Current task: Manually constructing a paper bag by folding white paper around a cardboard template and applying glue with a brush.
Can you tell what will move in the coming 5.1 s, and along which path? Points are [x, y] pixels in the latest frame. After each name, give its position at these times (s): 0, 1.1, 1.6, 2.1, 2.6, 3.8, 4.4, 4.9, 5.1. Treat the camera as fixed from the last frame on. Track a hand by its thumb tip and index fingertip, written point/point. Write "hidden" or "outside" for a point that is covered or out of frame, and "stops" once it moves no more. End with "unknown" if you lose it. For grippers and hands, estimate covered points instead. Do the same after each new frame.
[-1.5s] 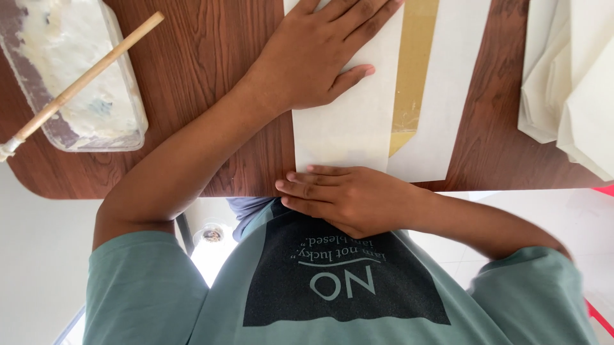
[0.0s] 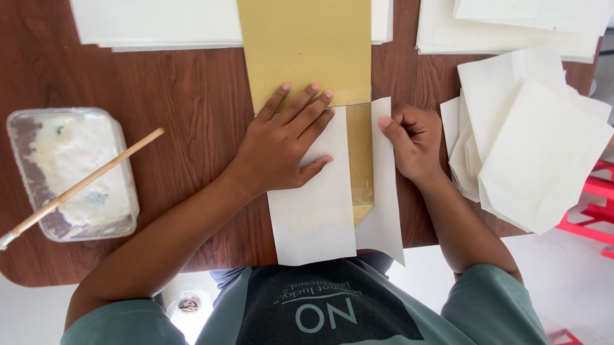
white paper sheet being folded: [334, 184] [330, 167] [327, 168] [323, 179] [319, 187] [320, 180] [321, 180] [320, 176] [320, 175]
left hand: [332, 155]/[333, 111] [339, 134]/[342, 98] [339, 136]/[346, 102] [327, 132]/[339, 107] [326, 138]/[340, 112] [324, 155]/[351, 120] [319, 151]/[347, 120] stops
right hand: [381, 118]/[395, 142] [343, 123]/[354, 130] [342, 124]/[352, 131] [357, 132]/[354, 122] [348, 146]/[359, 123] [347, 241]/[337, 196] [381, 246]/[365, 220] [327, 250]/[329, 185] [337, 280]/[326, 234]

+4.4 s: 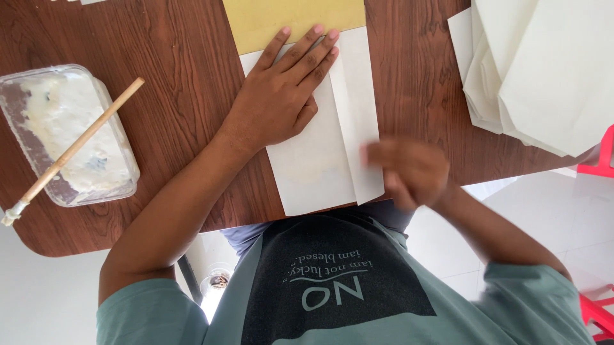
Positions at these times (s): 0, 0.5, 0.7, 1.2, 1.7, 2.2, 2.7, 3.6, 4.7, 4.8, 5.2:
white paper sheet being folded: [317, 123] [316, 119] [316, 118] [312, 119] [316, 118] [329, 123] [329, 125] [327, 131] stops
wooden-handled glue brush: [74, 149] [74, 149] [74, 149] [74, 149] [74, 149] [74, 149] [74, 149] [44, 133] outside outside outside
left hand: [311, 90]/[337, 48] [312, 91]/[336, 44] [312, 89]/[338, 43] [297, 81]/[331, 50] [291, 80]/[332, 50] [283, 82]/[325, 49] [291, 82]/[317, 60] [302, 78]/[315, 67] [292, 68]/[284, 84] [217, 58]/[207, 68] [151, 75]/[160, 85]
right hand: [386, 181]/[367, 159] [332, 197]/[328, 130] [346, 228]/[330, 183] [318, 137]/[335, 64] [302, 246]/[275, 224] [361, 162]/[363, 129] [357, 174]/[359, 149] [48, 83]/[63, 68] outside outside outside

